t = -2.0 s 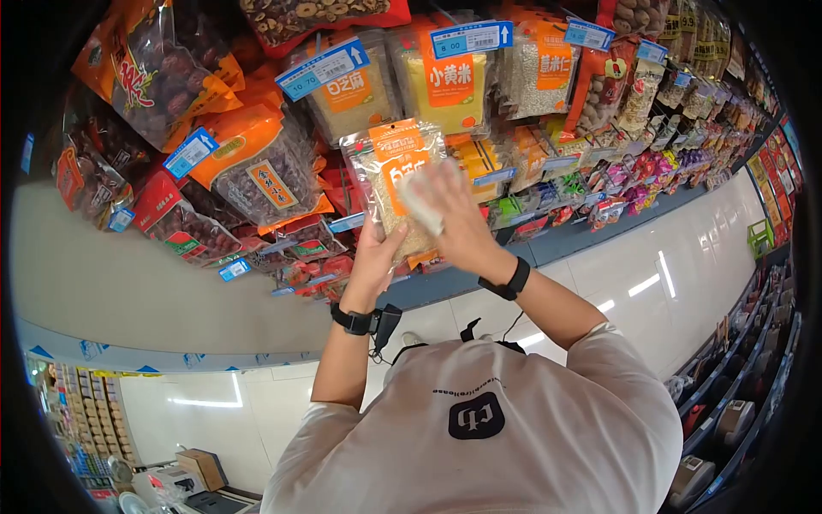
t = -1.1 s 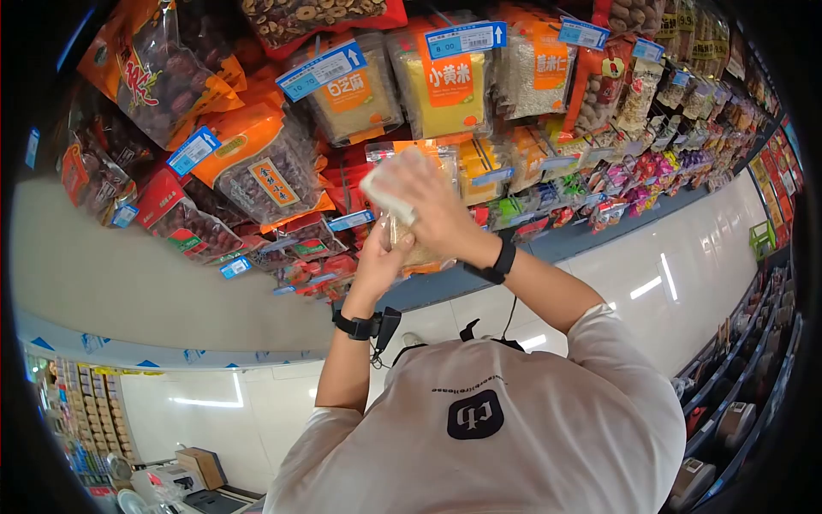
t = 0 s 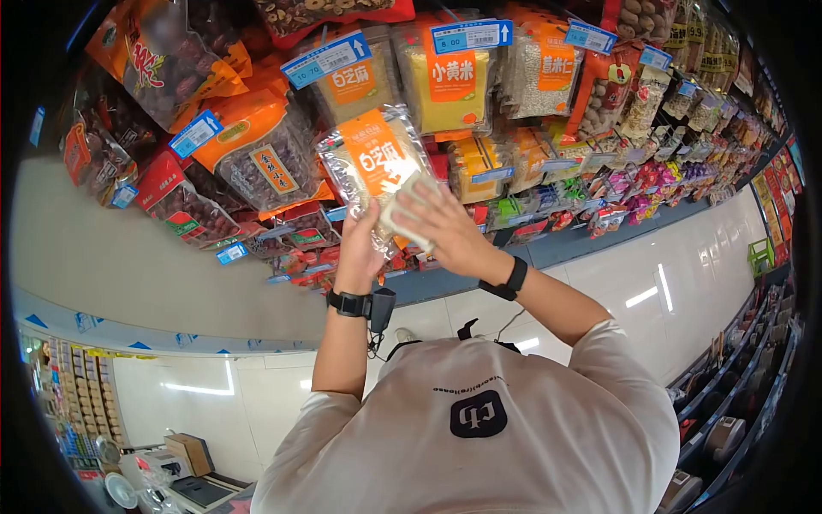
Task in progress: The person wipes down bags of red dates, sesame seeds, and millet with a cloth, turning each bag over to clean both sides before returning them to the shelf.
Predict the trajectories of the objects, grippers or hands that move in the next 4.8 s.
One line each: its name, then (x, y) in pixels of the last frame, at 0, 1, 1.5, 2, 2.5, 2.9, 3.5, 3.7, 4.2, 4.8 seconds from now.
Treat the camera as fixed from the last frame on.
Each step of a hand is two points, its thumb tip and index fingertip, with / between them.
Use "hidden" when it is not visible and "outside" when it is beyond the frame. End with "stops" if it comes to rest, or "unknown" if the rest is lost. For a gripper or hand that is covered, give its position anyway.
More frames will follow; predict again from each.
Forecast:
white sesame bag with orange label: (380, 180) (381, 164) (410, 160) (435, 221) (411, 196) (402, 195) (415, 210) (419, 208) (419, 187) (392, 186)
folded white cloth: (411, 212) (466, 181) (489, 164) (459, 176) (421, 217) (427, 176) (435, 171) (450, 161) (415, 212) (459, 185)
left hand: (377, 200)/(378, 182) (379, 194)/(381, 176) (348, 204)/(337, 183) (417, 244)/(411, 222) (412, 220)/(410, 197) (411, 217)/(404, 193) (416, 230)/(407, 203) (416, 232)/(407, 204) (418, 221)/(408, 194) (391, 201)/(390, 187)
right hand: (435, 228)/(405, 204) (472, 166)/(458, 157) (462, 170)/(460, 156) (455, 202)/(448, 178) (436, 214)/(411, 190) (431, 204)/(413, 164) (438, 178)/(423, 153) (449, 172)/(432, 153) (433, 214)/(410, 187) (472, 204)/(450, 173)

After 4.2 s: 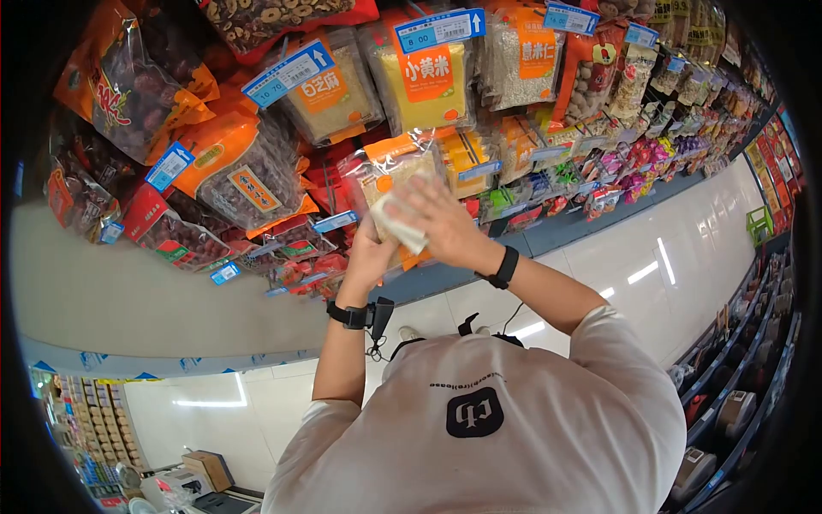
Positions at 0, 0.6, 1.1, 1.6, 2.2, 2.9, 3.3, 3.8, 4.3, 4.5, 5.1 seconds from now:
white sesame bag with orange label: (402, 193) (375, 195) (426, 172) (415, 182) (399, 178) (367, 189) (367, 186) (371, 187) (388, 192) (392, 199) (404, 208)
folded white cloth: (399, 221) (444, 187) (457, 188) (471, 189) (485, 180) (414, 199) (395, 214) (404, 186) (408, 151) (397, 157) (420, 134)
left hand: (405, 228)/(392, 200) (374, 211)/(373, 195) (420, 223)/(425, 173) (395, 222)/(390, 206) (338, 217)/(354, 191) (394, 226)/(380, 199) (397, 228)/(379, 199) (402, 233)/(381, 199) (413, 235)/(394, 202) (416, 242)/(397, 204) (417, 250)/(399, 211)
right hand: (419, 220)/(392, 196) (459, 206)/(432, 176) (432, 190)/(428, 167) (453, 175)/(445, 165) (459, 185)/(456, 176) (412, 219)/(396, 188) (406, 218)/(389, 185) (403, 210)/(389, 175) (394, 184)/(388, 147) (385, 198)/(369, 163) (407, 159)/(400, 128)

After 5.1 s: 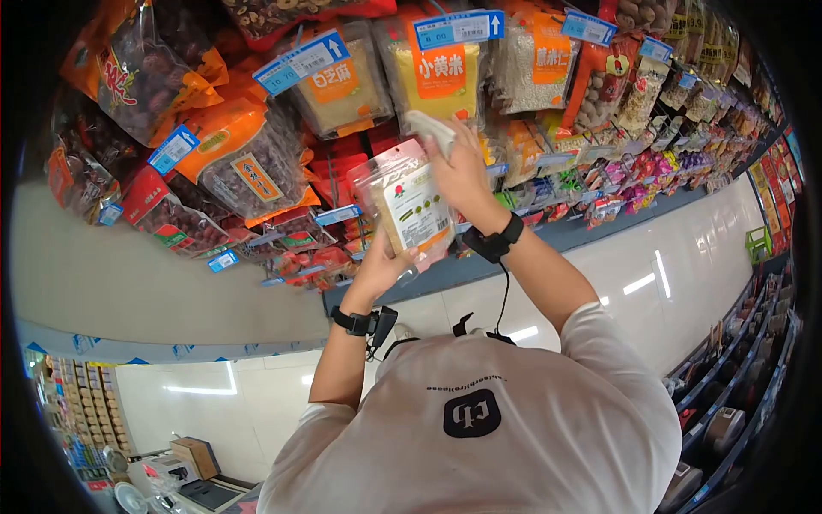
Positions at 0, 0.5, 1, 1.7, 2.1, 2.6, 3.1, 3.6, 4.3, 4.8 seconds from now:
white sesame bag with orange label: (408, 206) (390, 201) (361, 190) (407, 169) (375, 182) (404, 187) (399, 202) (398, 200) (418, 195) (408, 190)
folded white cloth: (430, 132) (407, 183) (449, 205) (478, 181) (495, 167) (383, 206) (435, 154) (432, 161) (374, 192) (450, 178)
left hand: (419, 248)/(403, 208) (410, 248)/(398, 214) (378, 232)/(362, 202) (382, 229)/(388, 202) (361, 228)/(351, 202) (385, 232)/(377, 205) (385, 238)/(377, 207) (386, 235)/(378, 207) (401, 238)/(393, 212) (376, 239)/(387, 205)
right hand: (416, 157)/(410, 125) (424, 199)/(404, 168) (458, 212)/(439, 186) (448, 170)/(435, 156) (469, 176)/(470, 156) (404, 210)/(392, 175) (436, 173)/(428, 138) (439, 189)/(421, 141) (389, 212)/(367, 179) (455, 156)/(438, 151)

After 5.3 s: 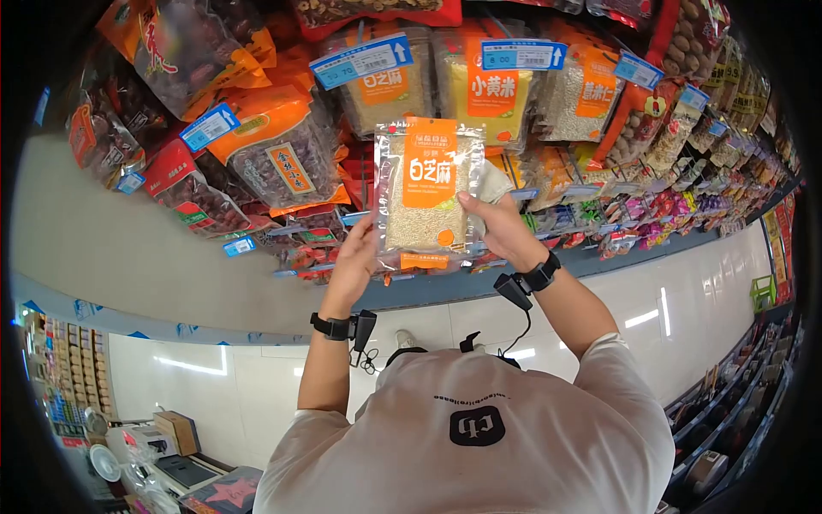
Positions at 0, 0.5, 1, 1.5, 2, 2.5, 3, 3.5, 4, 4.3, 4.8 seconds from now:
white sesame bag with orange label: (428, 193) (385, 150) (385, 148) (385, 133) (393, 119) (392, 114) (392, 122) (392, 123) (393, 113) (392, 116) (392, 109)
folded white cloth: (492, 184) (449, 178) (457, 177) (451, 127) (463, 106) (462, 94) (458, 100) (460, 102) (459, 93) stops
left hand: (384, 239)/(374, 206) (356, 190)/(356, 178) (354, 188)/(351, 172) (349, 140)/(340, 125) (357, 114)/(316, 82) (347, 89)/(334, 67) (350, 99)/(341, 84) (345, 80)/(331, 54) (362, 65)/(337, 62) (365, 69)/(345, 53) (368, 116)/(343, 94)
right hand: (460, 194)/(459, 166) (419, 201)/(422, 161) (434, 201)/(441, 157) (416, 139)/(436, 111) (426, 118)/(442, 92) (428, 106)/(441, 81) (424, 116)/(436, 88) (424, 116)/(440, 85) (422, 108)/(440, 79) (422, 109)/(438, 80) (420, 99)/(437, 78)

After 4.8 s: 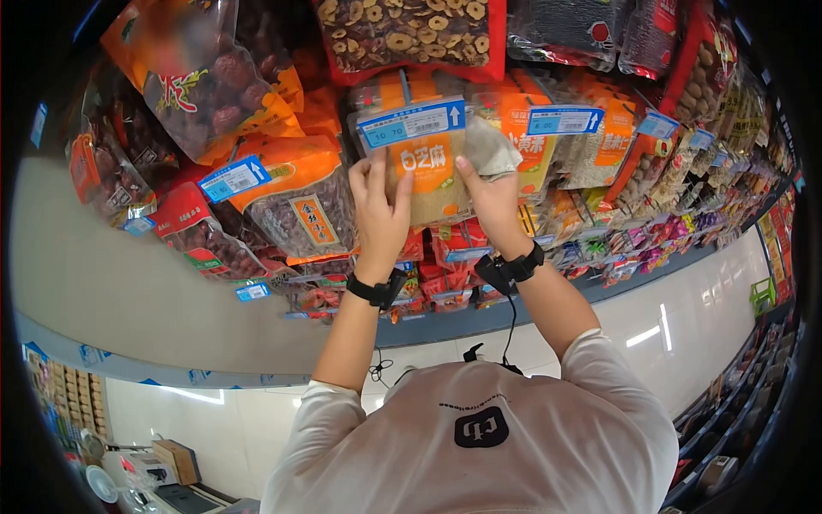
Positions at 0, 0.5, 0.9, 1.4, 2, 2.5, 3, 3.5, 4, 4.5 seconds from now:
white sesame bag with orange label: (425, 164) (419, 151) (415, 143) stops
folded white cloth: (491, 148) (492, 171) (542, 267) (562, 304) (590, 399) (567, 353) (561, 321) (555, 185) (552, 195) (571, 238)
yellow millet bag with orange label: (527, 139) (527, 139) (527, 139) (527, 139) (527, 139) (527, 139) (527, 139) (527, 139) (529, 166) (541, 204)
left hand: (405, 173)/(378, 148) (405, 180)/(383, 149) (401, 281)/(404, 264) (427, 307)/(434, 294) (430, 482)/(427, 483) (413, 415)/(412, 414) (397, 380)/(398, 377) (489, 201)/(460, 174) (513, 187)/(502, 175) (530, 238)/(513, 205)
right hand: (456, 157)/(471, 133) (470, 174)/(486, 150) (531, 268)/(540, 254) (564, 298)/(568, 294) (586, 402)/(586, 398) (570, 350)/(571, 344) (568, 320)/(568, 309) (564, 186)/(563, 170) (558, 188)/(556, 172) (575, 231)/(574, 209)

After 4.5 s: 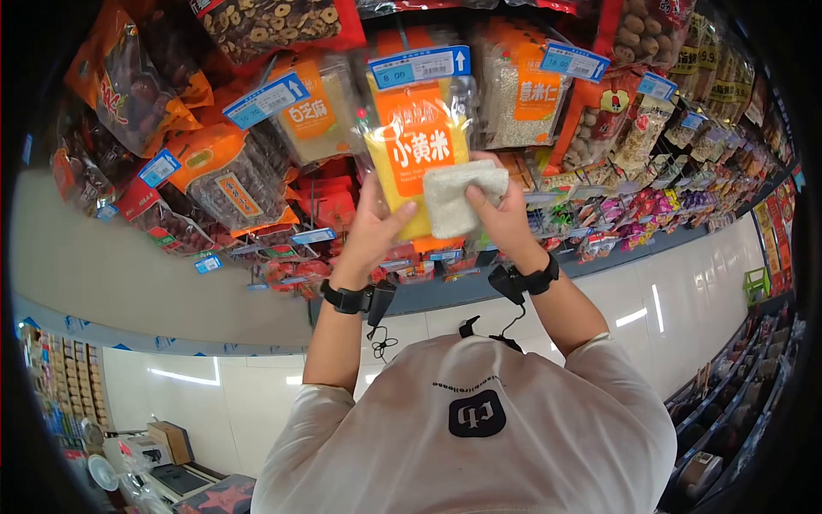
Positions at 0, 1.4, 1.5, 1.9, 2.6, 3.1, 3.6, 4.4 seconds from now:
folded white cloth: (462, 197) (604, 257) (569, 279) (554, 262) (493, 314) (498, 295) (538, 253) (514, 274)
yellow millet bag with orange label: (421, 161) (561, 252) (562, 252) (529, 268) (462, 242) (468, 238) (468, 243) (454, 247)
left hand: (411, 198)/(398, 166) (552, 285)/(545, 244) (554, 287)/(543, 248) (530, 291)/(518, 256) (461, 267)/(455, 242) (461, 261)/(462, 240) (476, 267)/(463, 240) (431, 264)/(444, 243)
right hand: (466, 188)/(466, 164) (590, 279)/(588, 255) (583, 288)/(576, 270) (556, 284)/(536, 271) (511, 321)/(486, 322) (513, 313)/(491, 312) (540, 274)/(525, 255) (533, 286)/(518, 262)

